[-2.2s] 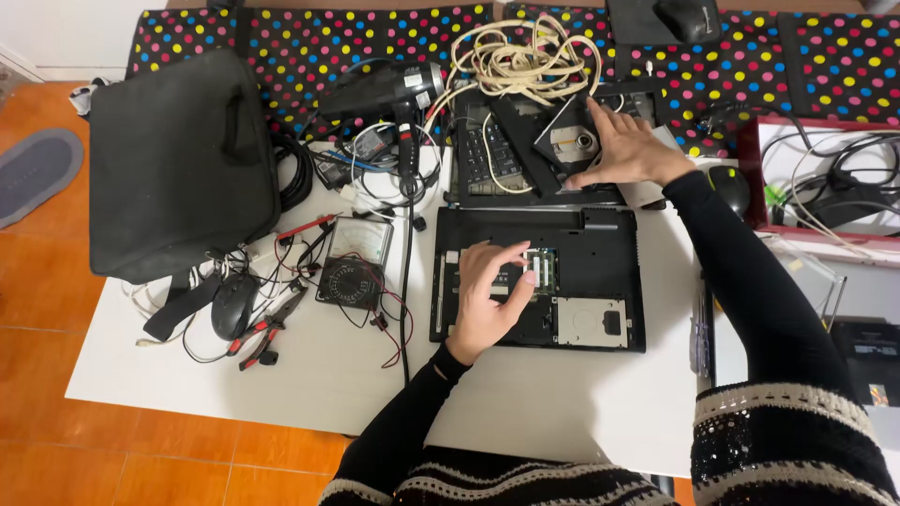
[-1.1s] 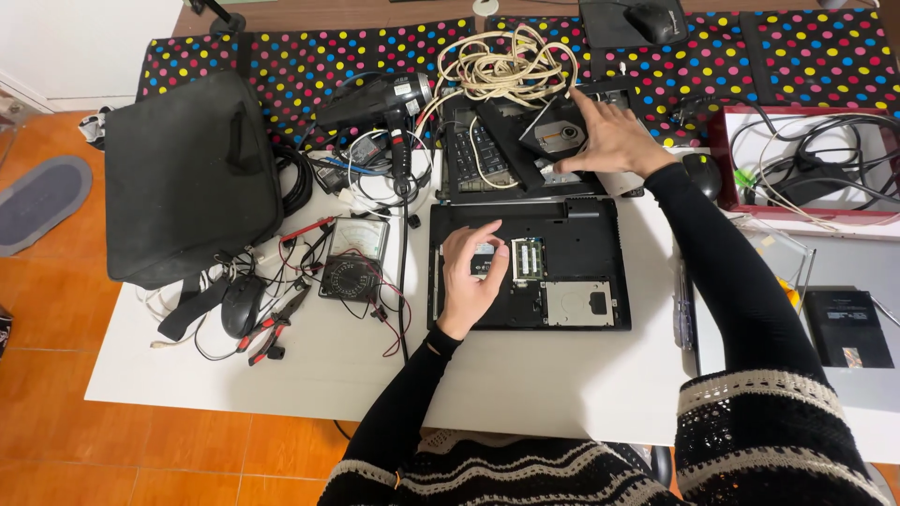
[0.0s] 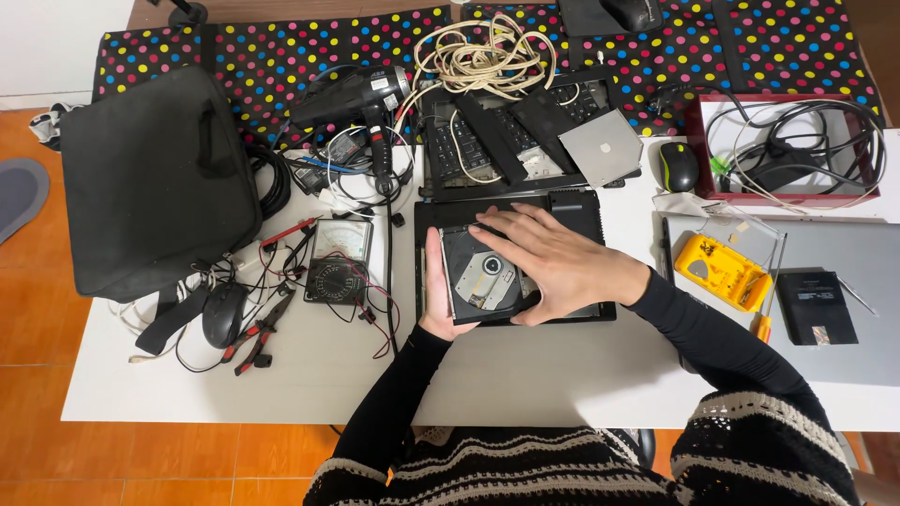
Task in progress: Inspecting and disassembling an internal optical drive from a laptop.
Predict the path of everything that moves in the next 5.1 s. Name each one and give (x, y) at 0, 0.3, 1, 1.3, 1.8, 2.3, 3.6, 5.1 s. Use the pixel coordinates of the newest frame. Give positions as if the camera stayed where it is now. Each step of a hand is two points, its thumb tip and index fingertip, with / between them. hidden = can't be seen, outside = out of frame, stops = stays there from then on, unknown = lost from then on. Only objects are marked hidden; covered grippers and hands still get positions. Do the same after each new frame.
black optical drive mechanism: (487, 273) (482, 262) (485, 258) (484, 257) (484, 256) (484, 258) (492, 261) (504, 261)
silver metal drive cover with label: (602, 148) (602, 148) (605, 144) (603, 142) (602, 137) (622, 128) (591, 211) (584, 203)
left hand: (430, 229)/(493, 213) (417, 228)/(485, 204) (419, 225)/(487, 197) (417, 223)/(483, 196) (418, 222)/(484, 194) (418, 224)/(483, 195) (429, 224)/(497, 203) (450, 218)/(517, 207)
right hand: (522, 324)/(475, 230) (537, 253)/(540, 165) (587, 184)/(639, 125) (588, 181)/(641, 123) (589, 177)/(640, 105) (634, 122)/(645, 98) (611, 236)/(614, 209) (603, 238)/(612, 216)

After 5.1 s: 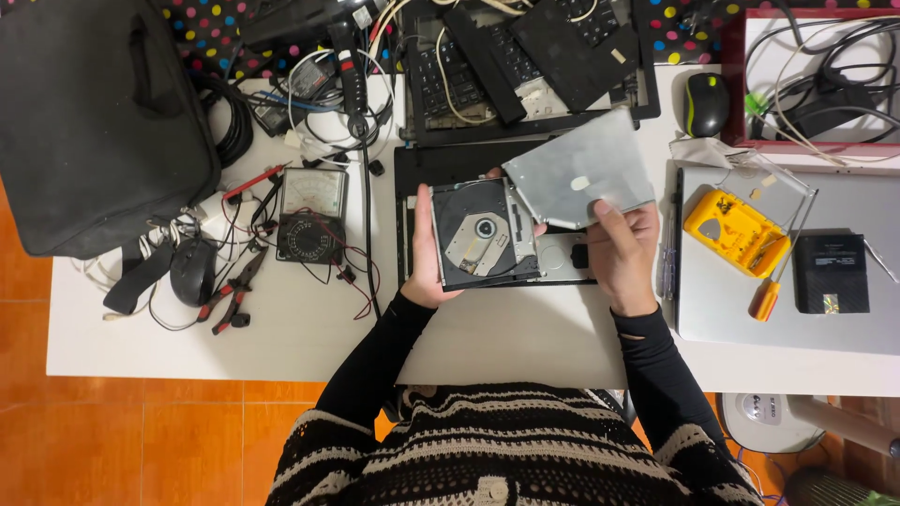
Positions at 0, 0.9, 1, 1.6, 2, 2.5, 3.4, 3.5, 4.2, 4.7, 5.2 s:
black optical drive mechanism: (484, 233) (500, 247) (499, 248) (494, 253) (494, 255) (496, 267) (510, 253) (508, 254) (505, 266) (512, 282) (505, 280)
silver metal drive cover with label: (579, 171) (506, 246) (503, 247) (497, 250) (497, 257) (499, 268) (524, 256) (522, 257) (512, 265) (519, 282) (513, 279)
left hand: (423, 182)/(502, 170) (440, 199)/(504, 196) (443, 202)/(504, 196) (495, 290)/(465, 227) (463, 221)/(500, 220) (484, 236)/(512, 238) (473, 310)/(501, 216) (486, 320)/(508, 221) (455, 223)/(513, 223) (455, 219)/(531, 231) (464, 217)/(524, 237)
right hand: (600, 208)/(613, 181) (526, 270)/(532, 267) (523, 271)/(529, 268) (527, 295)/(519, 269) (506, 315)/(503, 240) (498, 325)/(498, 229) (503, 317)/(527, 212) (498, 317)/(527, 214) (513, 315)/(529, 215) (519, 339)/(509, 231) (505, 339)/(495, 243)

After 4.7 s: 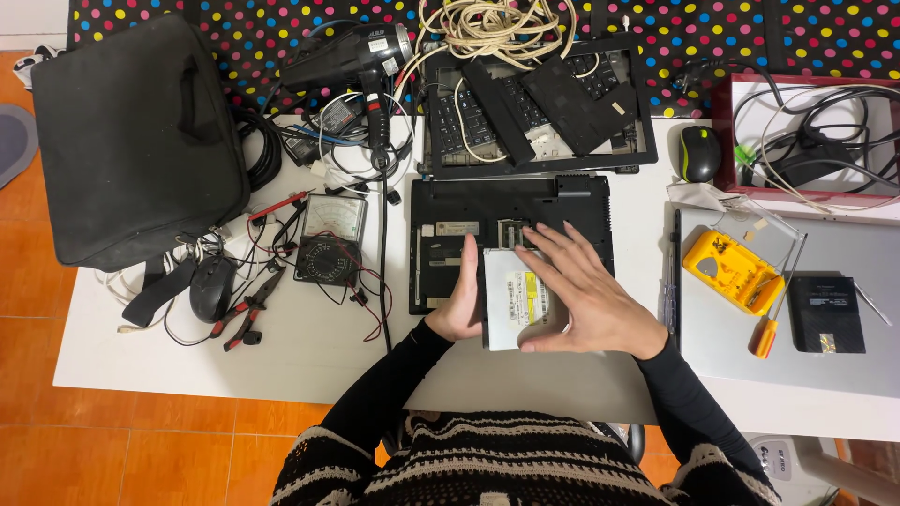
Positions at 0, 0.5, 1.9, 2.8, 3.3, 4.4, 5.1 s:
black optical drive mechanism: (517, 298) (511, 296) (512, 291) (505, 280) (504, 282) (509, 286) (508, 289)
silver metal drive cover with label: (525, 298) (518, 296) (517, 291) (515, 279) (514, 281) (519, 285) (519, 288)
left hand: (464, 238)/(536, 251) (472, 237)/(528, 257) (474, 235)/(528, 256) (477, 228)/(532, 244) (474, 230)/(535, 235) (486, 236)/(535, 243) (487, 239)/(540, 250)
right hand: (524, 351)/(516, 248) (511, 352)/(503, 259) (509, 345)/(505, 260) (512, 337)/(509, 241) (517, 338)/(510, 244) (516, 345)/(513, 235) (515, 351)/(514, 241)

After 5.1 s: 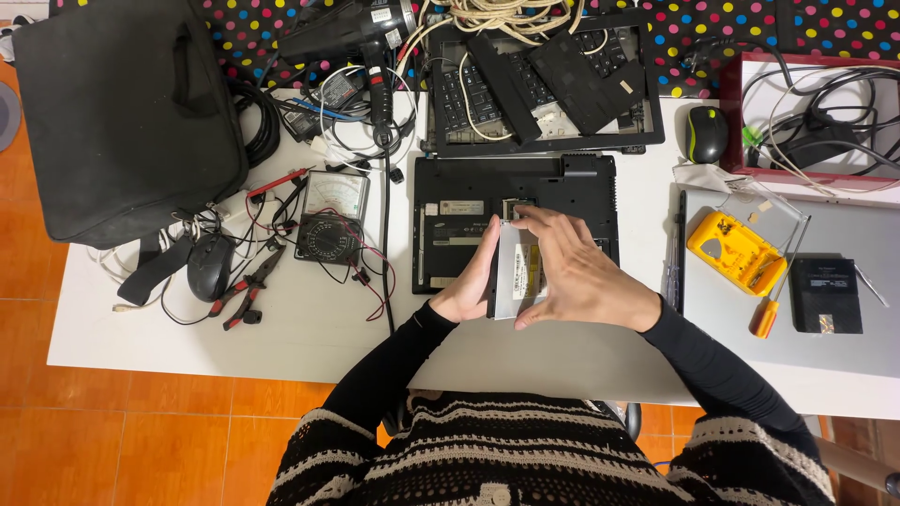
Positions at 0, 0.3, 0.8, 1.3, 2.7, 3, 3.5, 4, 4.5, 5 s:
left hand: (490, 219)/(542, 232) (491, 220)/(543, 228) (490, 216)/(541, 229) (486, 215)/(540, 225) (466, 202)/(539, 207) stops
right hand: (517, 332)/(520, 221) (518, 329)/(522, 221) (518, 326)/(517, 221) (526, 326)/(517, 227) (542, 295)/(501, 257) (543, 294)/(498, 259) stops

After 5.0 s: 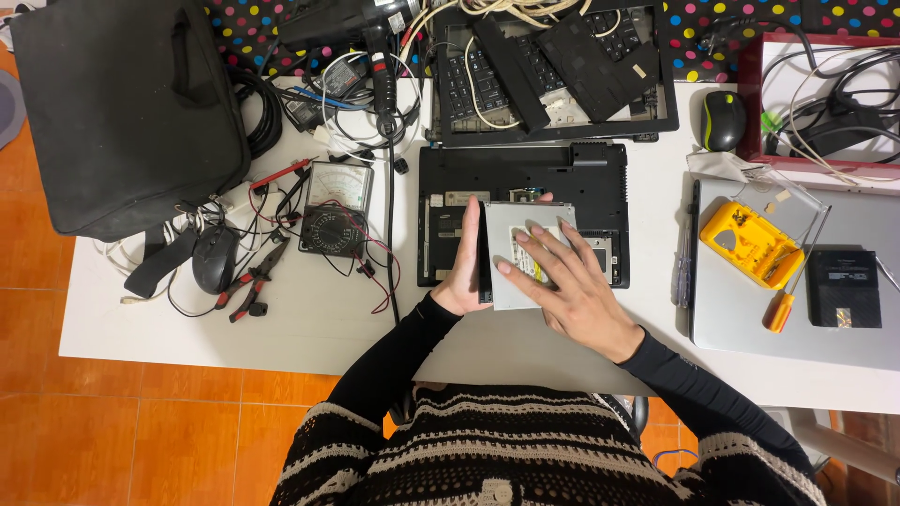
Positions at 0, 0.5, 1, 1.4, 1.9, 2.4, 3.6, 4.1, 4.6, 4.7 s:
left hand: (466, 196)/(548, 200) (469, 197)/(547, 202) (473, 198)/(552, 204) (474, 199)/(551, 207) (479, 202)/(554, 209) (491, 210)/(553, 207) (480, 215)/(542, 230) (480, 215)/(546, 226) stops
right hand: (547, 292)/(499, 261) (537, 291)/(499, 264) (534, 303)/(499, 265) (527, 304)/(499, 267) (515, 313)/(500, 265) (508, 322)/(496, 260) (521, 324)/(510, 239) stops

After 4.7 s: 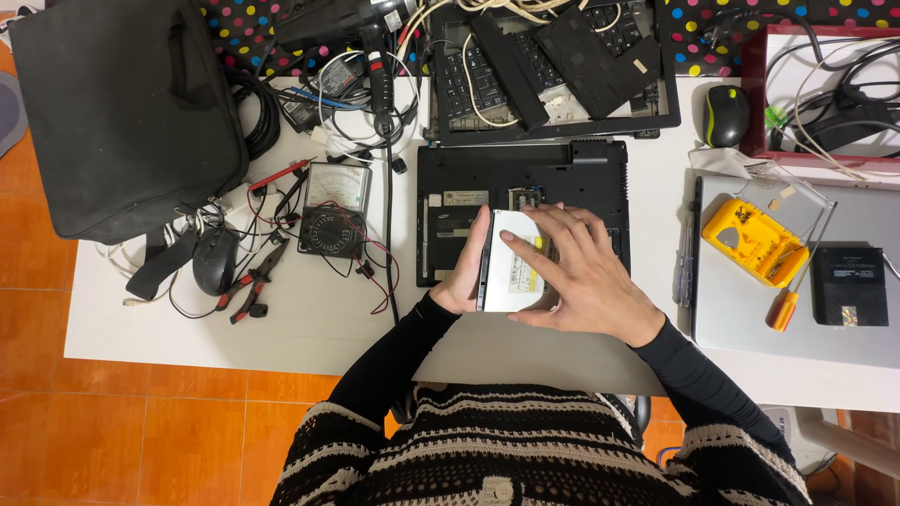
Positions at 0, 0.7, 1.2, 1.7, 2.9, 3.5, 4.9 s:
black optical drive mechanism: (512, 261) (511, 259) (510, 259) (510, 264) (520, 253) (533, 250) (537, 251)
silver metal drive cover with label: (517, 261) (517, 259) (516, 259) (514, 264) (522, 255) (536, 251) (537, 252)
left hand: (483, 207)/(548, 213) (482, 203)/(549, 207) (480, 201)/(553, 206) (490, 210)/(554, 211) (511, 233)/(526, 236) (498, 224)/(520, 226) (504, 226)/(509, 218)
right hand: (513, 317)/(505, 236) (513, 314)/(504, 237) (513, 312)/(502, 239) (514, 318)/(503, 243) (518, 305)/(520, 240) (599, 235)/(611, 187) (579, 233)/(566, 238)

